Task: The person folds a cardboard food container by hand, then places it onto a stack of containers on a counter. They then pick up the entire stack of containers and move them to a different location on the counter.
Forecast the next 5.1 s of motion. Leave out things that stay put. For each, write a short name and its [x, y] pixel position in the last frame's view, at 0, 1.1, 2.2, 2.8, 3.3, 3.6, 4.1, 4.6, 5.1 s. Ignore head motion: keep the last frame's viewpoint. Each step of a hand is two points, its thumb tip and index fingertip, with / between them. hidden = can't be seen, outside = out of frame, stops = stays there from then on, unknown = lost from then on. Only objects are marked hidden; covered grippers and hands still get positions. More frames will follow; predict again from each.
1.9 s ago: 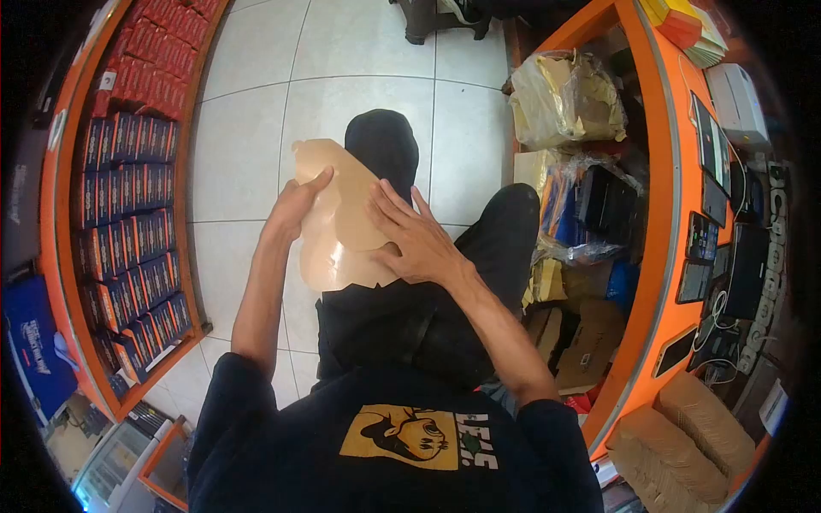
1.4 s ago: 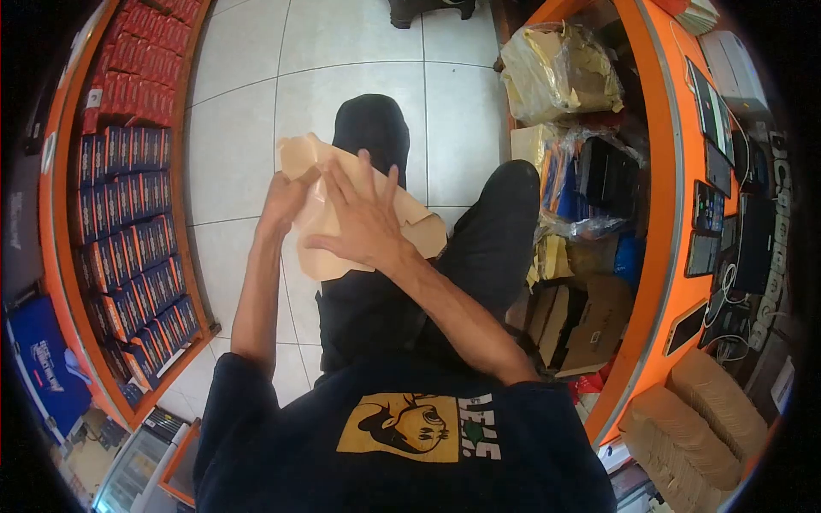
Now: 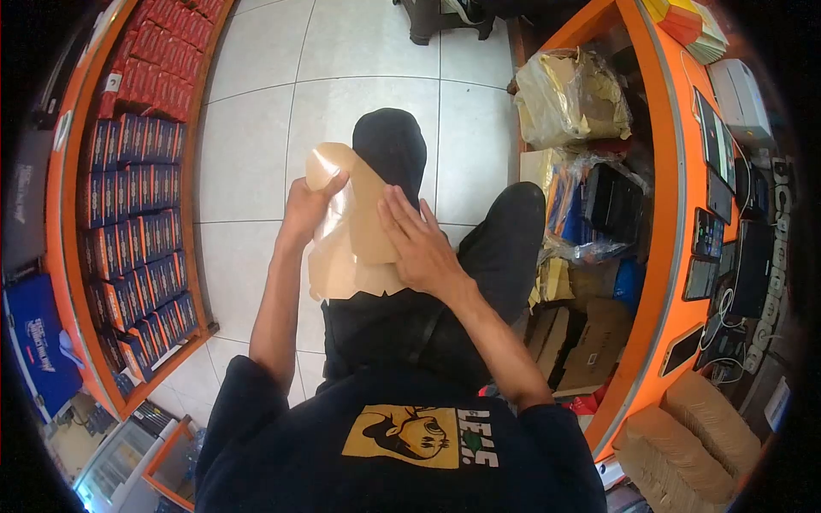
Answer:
brown cardboard food container: [351, 228] [373, 207] [344, 230] [352, 229] [384, 191] [417, 246] [419, 248] [429, 221] [446, 170]
left hand: [345, 172]/[344, 178] [322, 180]/[324, 175] [329, 162]/[329, 158] [332, 165]/[332, 160] [369, 245]/[372, 151] [370, 241]/[400, 191] [395, 235]/[421, 196] [429, 198]/[445, 172] [437, 169]/[446, 161]
right hand: [392, 248]/[384, 198] [466, 233]/[476, 212] [347, 262]/[366, 195] [378, 267]/[407, 213] [388, 270]/[409, 197] [433, 211]/[487, 131] [468, 202]/[450, 194] [478, 189]/[484, 172] [477, 213]/[475, 215]

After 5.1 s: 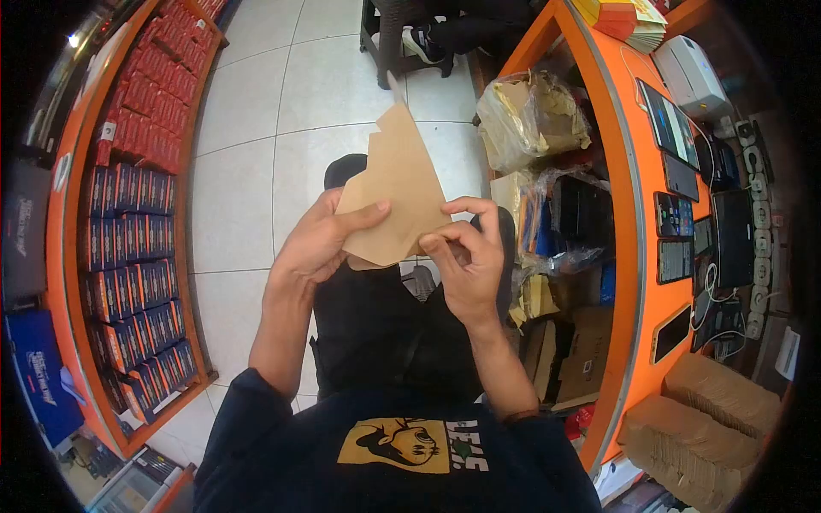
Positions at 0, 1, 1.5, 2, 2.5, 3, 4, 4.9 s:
brown cardboard food container: [395, 199] [428, 203] [439, 231] [428, 261] [410, 274] [397, 282] [415, 264] [465, 255]
left hand: [386, 198]/[397, 192] [419, 204]/[435, 193] [431, 219]/[442, 192] [416, 247]/[437, 231] [418, 272]/[426, 260] [395, 265]/[390, 256] [421, 240]/[428, 234] [454, 242]/[474, 230]
right hand: [425, 231]/[425, 233] [452, 241]/[465, 209] [467, 225]/[511, 177] [437, 241]/[435, 240] [419, 263]/[415, 244] [412, 262]/[417, 273] [456, 252]/[444, 240] [486, 262]/[491, 226]

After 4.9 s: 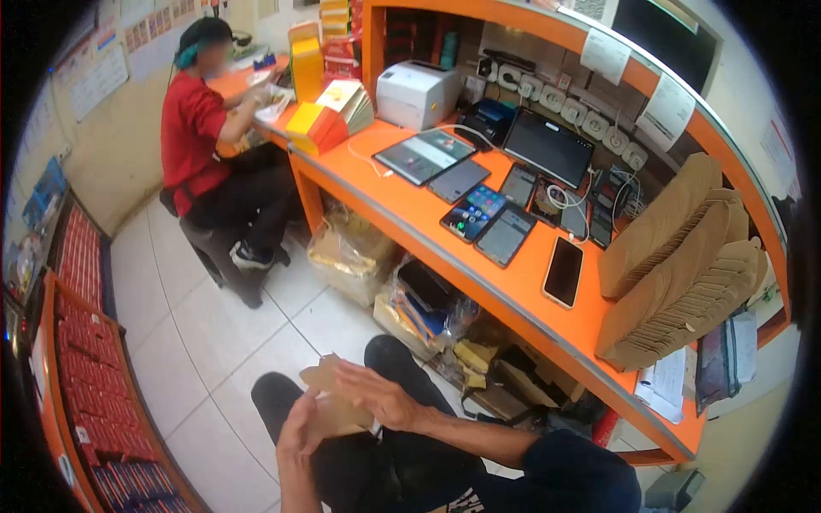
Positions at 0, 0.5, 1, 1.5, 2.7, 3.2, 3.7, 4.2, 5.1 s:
brown cardboard food container: [336, 400] [363, 399] [381, 374] [370, 365] [372, 384] [359, 343] [362, 345] [365, 336] [371, 334]
left hand: [316, 400]/[331, 381] [355, 375]/[360, 364] [364, 365]/[374, 354] [360, 370]/[368, 367] [366, 359]/[357, 354] [326, 341]/[331, 338] [356, 342]/[361, 331] [364, 341]/[370, 328] [376, 341]/[380, 327]
right hand: [354, 393]/[338, 370] [362, 374]/[370, 336] [382, 376]/[400, 300] [376, 393]/[370, 328] [375, 358]/[378, 357] [393, 355]/[383, 350] [387, 355]/[389, 360] [393, 359]/[409, 358] [399, 351]/[409, 351]

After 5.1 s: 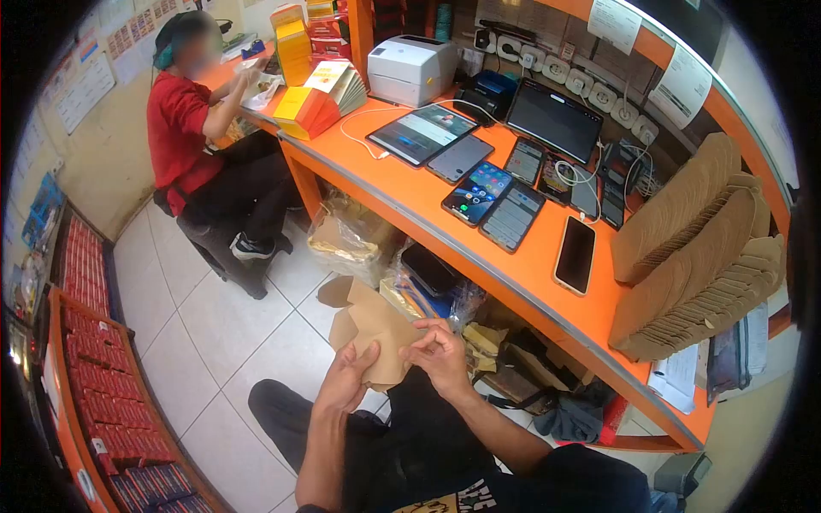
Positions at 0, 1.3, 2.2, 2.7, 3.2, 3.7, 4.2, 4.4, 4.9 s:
brown cardboard food container: [372, 331] [383, 386] [385, 383] [381, 367] [376, 374] [381, 374] [435, 375] [429, 366] [465, 347]
left hand: [377, 338]/[382, 322] [376, 379]/[386, 354] [373, 351]/[370, 347] [376, 353]/[364, 339] [375, 360]/[377, 346] [369, 361]/[369, 344] [411, 370]/[425, 348] [412, 378]/[415, 372] [436, 395]/[450, 385]
right hand: [402, 347]/[412, 346] [380, 373]/[375, 328] [389, 358]/[393, 366] [404, 340]/[405, 328] [404, 351]/[395, 346] [417, 361]/[412, 320] [436, 379]/[437, 348] [415, 417]/[443, 335] [480, 407]/[486, 296]

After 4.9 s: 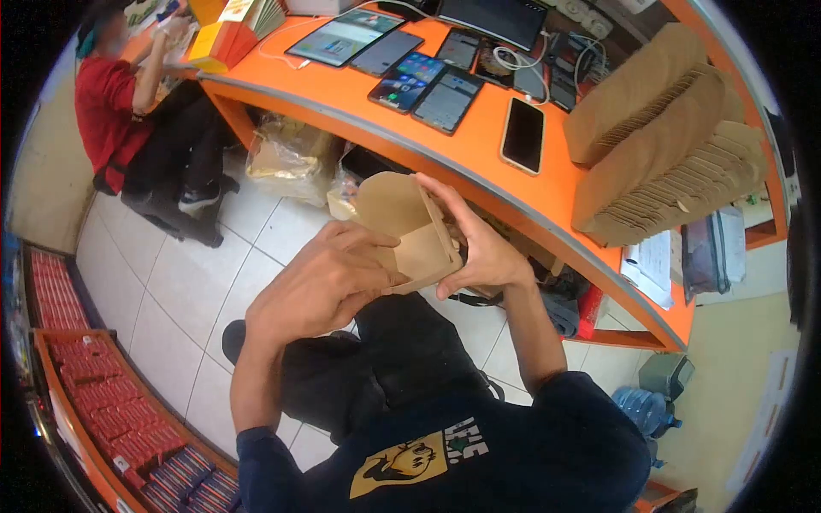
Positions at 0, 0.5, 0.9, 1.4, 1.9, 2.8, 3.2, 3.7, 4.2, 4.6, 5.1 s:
brown cardboard food container: [404, 233] [624, 211] [766, 150] hidden [763, 126] [746, 125] [751, 124] [742, 127] [722, 150] [708, 169] hidden
stack of nested cardboard containers: [670, 173] [670, 173] [670, 173] [670, 173] [670, 173] [670, 173] [680, 179] [680, 186] [673, 196] [661, 215] [642, 200]
left hand: [379, 292]/[393, 278] [608, 238]/[619, 167] [754, 232]/[765, 202] unknown
right hand: [433, 300]/[421, 177] [652, 167]/[615, 110] unknown

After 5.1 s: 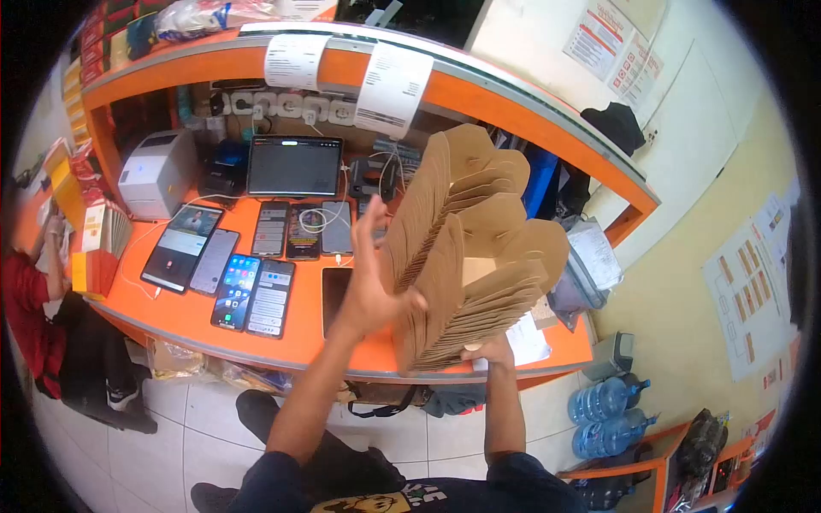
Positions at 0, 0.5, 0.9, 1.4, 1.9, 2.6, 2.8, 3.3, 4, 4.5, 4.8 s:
stack of nested cardboard containers: [477, 289] [694, 174] [640, 91] [622, 114] [576, 90] [575, 65] [572, 64] [549, 98] [567, 116] [579, 131] [611, 129]
left hand: [434, 311]/[372, 195] [429, 275]/[402, 190] [432, 294]/[412, 207] [432, 295]/[411, 208] [430, 293]/[411, 209] [430, 300]/[414, 211] [430, 301]/[415, 216] [518, 168]/[470, 77] [531, 181]/[500, 68] [522, 209]/[503, 76] [517, 233]/[498, 85]
right hand: [458, 352]/[462, 300] [717, 245]/[708, 188] [626, 159]/[629, 104] [641, 189]/[629, 127] [605, 117]/[577, 83] [592, 108]/[569, 68] [597, 119]/[569, 78] [589, 174]/[561, 104] [560, 179]/[556, 112] [573, 205]/[543, 136] [551, 237]/[536, 169]

